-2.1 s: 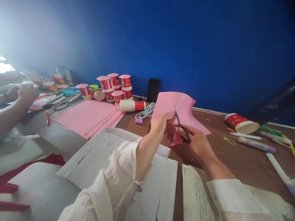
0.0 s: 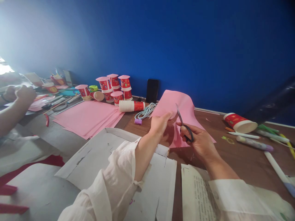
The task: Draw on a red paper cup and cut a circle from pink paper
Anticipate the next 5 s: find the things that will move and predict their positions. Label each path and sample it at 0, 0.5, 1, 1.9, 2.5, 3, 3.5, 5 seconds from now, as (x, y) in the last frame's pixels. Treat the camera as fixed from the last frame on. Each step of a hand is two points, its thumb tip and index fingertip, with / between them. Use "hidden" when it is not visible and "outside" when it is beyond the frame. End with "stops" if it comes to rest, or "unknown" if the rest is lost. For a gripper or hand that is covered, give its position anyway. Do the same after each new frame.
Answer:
pink paper sheet: (181, 115) (180, 116) (181, 116) (181, 116) (180, 117) (180, 118) (180, 118) (182, 121)

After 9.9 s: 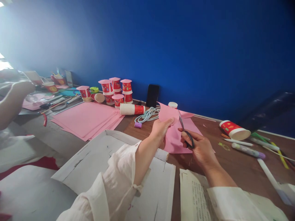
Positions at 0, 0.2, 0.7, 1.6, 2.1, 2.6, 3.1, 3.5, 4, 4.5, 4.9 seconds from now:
black-handled scissors: (184, 130) (183, 130) (184, 130) (184, 129) (186, 129) (186, 129) (188, 127) (198, 127) (200, 129) (185, 130) (181, 131)
pink paper sheet: (182, 131) (182, 131) (182, 131) (182, 132) (182, 133) (182, 133) (187, 133) stops
pink paper circle: (168, 115) (167, 115) (168, 114) (168, 113) (170, 113) (170, 113) (170, 112) (178, 119) (186, 126) (173, 120) (170, 117)
left hand: (174, 117)/(171, 120) (174, 118)/(172, 121) (174, 117)/(171, 121) (172, 116)/(171, 119) (175, 117)/(173, 120) (174, 117)/(172, 121) (175, 117)/(173, 120) (185, 127)/(182, 125) (189, 134)/(183, 133) (177, 122)/(173, 122) (174, 121)/(173, 119)
right hand: (181, 133)/(179, 130) (182, 133)/(179, 130) (181, 133)/(179, 130) (182, 133)/(180, 129) (184, 132)/(181, 129) (184, 132)/(181, 130) (185, 130)/(184, 128) (190, 129)/(191, 125) (191, 130)/(193, 127) (183, 132)/(178, 129) (181, 134)/(175, 130)

